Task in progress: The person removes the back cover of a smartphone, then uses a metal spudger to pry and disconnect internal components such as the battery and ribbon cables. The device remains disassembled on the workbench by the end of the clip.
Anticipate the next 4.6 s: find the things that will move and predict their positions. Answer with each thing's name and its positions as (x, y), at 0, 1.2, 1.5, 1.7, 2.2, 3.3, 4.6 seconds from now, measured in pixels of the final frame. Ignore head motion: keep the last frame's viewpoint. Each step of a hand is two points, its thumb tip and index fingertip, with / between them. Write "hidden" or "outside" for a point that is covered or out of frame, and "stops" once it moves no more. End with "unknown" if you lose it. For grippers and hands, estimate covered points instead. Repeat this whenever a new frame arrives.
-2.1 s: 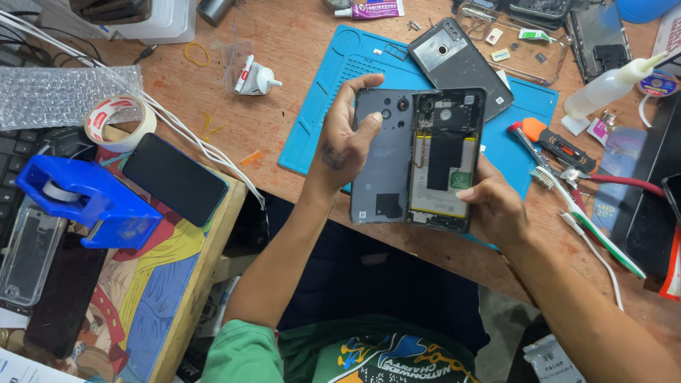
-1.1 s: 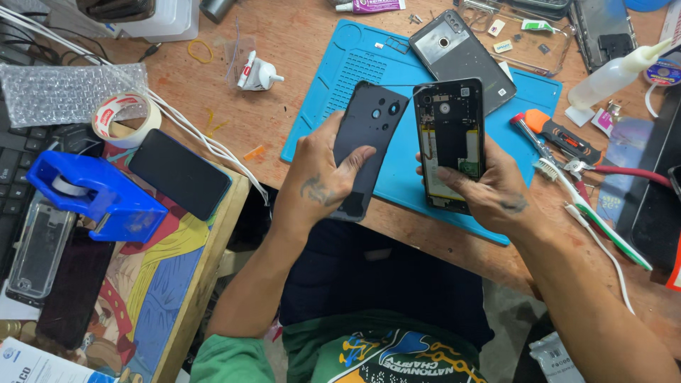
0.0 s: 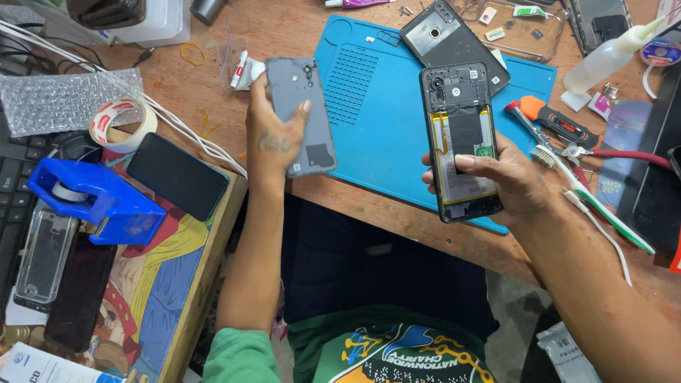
opened smartphone with exposed battery: (461, 143) (421, 152) (381, 147) (375, 142) (382, 146) (392, 139) (382, 162)
thin metal spudger (tweezers): hidden (581, 246) (581, 246) (581, 246) (568, 256) (469, 195) (440, 189)
left hand: (306, 104)/(276, 73) (417, 179)/(418, 159) (384, 168)/(383, 150) (380, 164)/(379, 150) (390, 166)/(385, 160) (391, 165)/(370, 128) (410, 193)/(388, 136)
right hand: (463, 160)/(445, 130) (428, 169)/(439, 111) (499, 137)/(502, 106) (588, 195)/(598, 177) (568, 261)/(574, 246) (471, 205)/(470, 199) (442, 206)/(429, 173)

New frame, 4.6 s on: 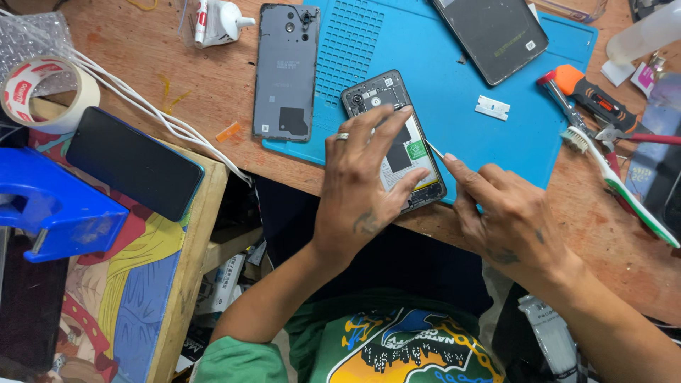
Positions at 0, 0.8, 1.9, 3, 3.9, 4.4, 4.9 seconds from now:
thin metal spudger (tweezers): (460, 173) (457, 161) (459, 167) (461, 167) (452, 161) (455, 152) (470, 183)
left hand: (426, 180)/(404, 110) (432, 180)/(399, 106) (434, 177)/(402, 108) (435, 176)/(402, 106) (434, 177)/(402, 108) (432, 177)/(400, 108) (401, 184)/(393, 188)
right hand: (459, 192)/(448, 154) (453, 175)/(437, 140) (454, 180)/(442, 152) (458, 178)/(444, 149) (445, 173)/(432, 142) (452, 150)/(437, 123) (486, 210)/(453, 183)

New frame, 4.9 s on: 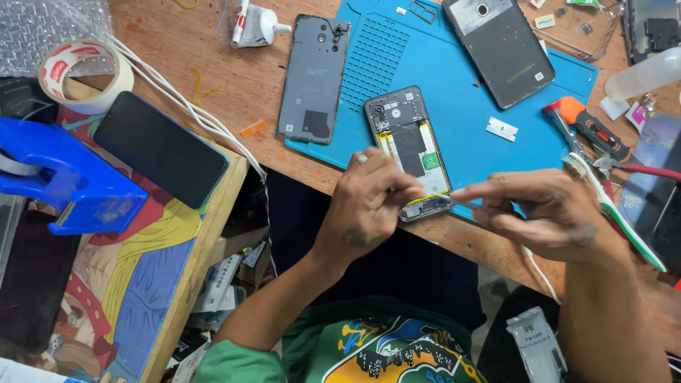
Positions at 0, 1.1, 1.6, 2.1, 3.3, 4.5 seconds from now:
thin metal spudger (tweezers): (479, 195) (505, 218) (491, 223) (482, 238) (479, 242) (475, 199)
left hand: (418, 190)/(409, 194) (425, 244)/(427, 200) (445, 224)/(445, 198) (445, 221)/(443, 195) stops
right hand: (491, 221)/(463, 194) (510, 240)/(505, 200) (492, 224)/(483, 204) (481, 231)/(473, 215) (476, 234)/(469, 216) (467, 186)/(459, 170)

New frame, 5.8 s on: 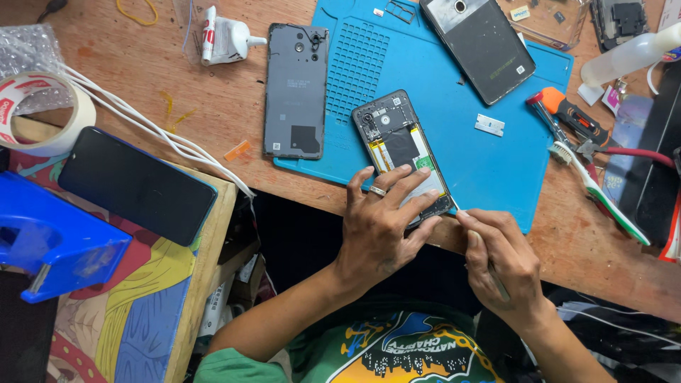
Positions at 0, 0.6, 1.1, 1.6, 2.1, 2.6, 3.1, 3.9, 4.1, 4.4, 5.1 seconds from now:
thin metal spudger (tweezers): (479, 247) (465, 199) (451, 161) (437, 129) (443, 147) (445, 129) (436, 131) (433, 135) (431, 135) (428, 140) (459, 114)
left hand: (435, 222)/(435, 195) (434, 221)/(433, 192) (436, 222)/(432, 193) (434, 220)/(432, 193) (436, 221)/(432, 194) (434, 221)/(433, 196) (435, 222)/(431, 196) (434, 221)/(431, 195) (433, 222)/(432, 197) (433, 224)/(431, 199) (424, 179)/(356, 123)
right hand: (472, 227)/(463, 211) (455, 182)/(447, 169) (439, 139)/(430, 131) (426, 107)/(416, 101) (432, 134)/(423, 119) (431, 110)/(420, 104) (419, 117)/(411, 103) (418, 119)/(412, 102) (413, 125)/(405, 105) (410, 127)/(399, 108) (439, 97)/(424, 93)

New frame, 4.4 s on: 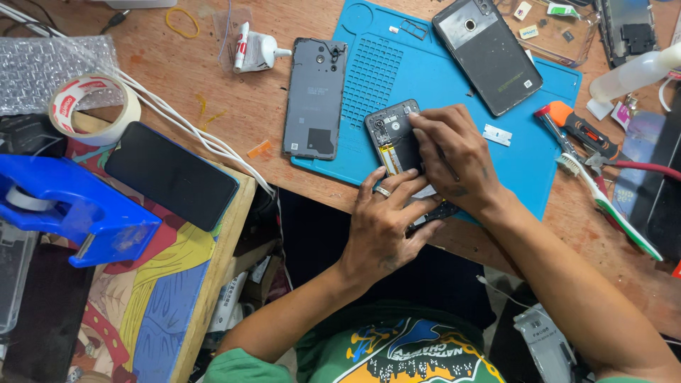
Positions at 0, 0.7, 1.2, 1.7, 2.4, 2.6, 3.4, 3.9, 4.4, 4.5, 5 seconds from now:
opened smartphone with exposed battery: (411, 165) (407, 167) (413, 186) (397, 203) (392, 198) stops
thin metal spudger (tweezers): (436, 147) (466, 123) (537, 155) (513, 247) (493, 243) (490, 236) (487, 241) (476, 213) (467, 200) (470, 217) (462, 230)
left hand: (440, 227)/(438, 203) (432, 183)/(369, 128) (432, 210)/(407, 119) (446, 232)/(428, 160) (438, 216)/(423, 157) stops
right hand: (420, 133)/(410, 116) (448, 107)/(434, 103) (525, 135)/(510, 123) (491, 236)/(488, 219) (474, 221)/(473, 214) (472, 216)/(470, 209) (472, 219)/(471, 211) (460, 196)/(458, 186) (451, 189)/(452, 176) (456, 198)/(456, 190) (448, 217)/(453, 202)

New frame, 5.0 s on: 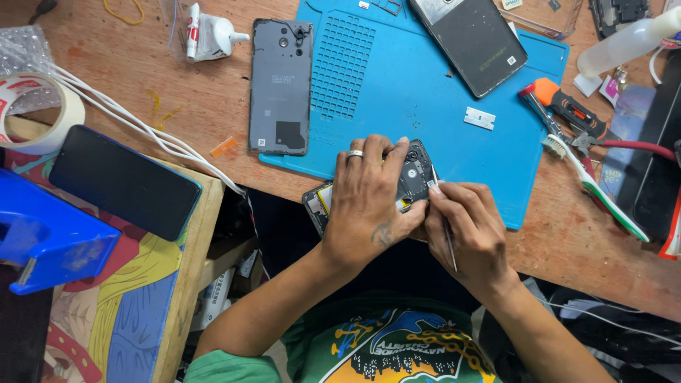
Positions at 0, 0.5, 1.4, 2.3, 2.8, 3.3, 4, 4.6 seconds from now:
opened smartphone with exposed battery: (370, 187) (371, 188) (373, 188) (371, 189) (373, 188) (361, 181) (364, 182) (400, 148)
thin metal spudger (tweezers): (445, 218) (442, 212) (450, 216) (436, 192) (451, 192) (430, 194) (449, 185) (499, 206)
left hand: (421, 202)/(401, 141) (421, 203)/(404, 142) (421, 205)/(404, 142) (420, 203)/(403, 141) (401, 228)/(384, 145) (383, 215)/(378, 139) (387, 216)/(386, 140) (387, 173)/(393, 119)
right hand: (431, 204)/(434, 190) (429, 199)/(432, 184) (435, 198)/(438, 186) (422, 183)/(424, 167) (435, 174)/(434, 162) (417, 182)/(417, 160) (435, 172)/(434, 158) (483, 189)/(479, 179)

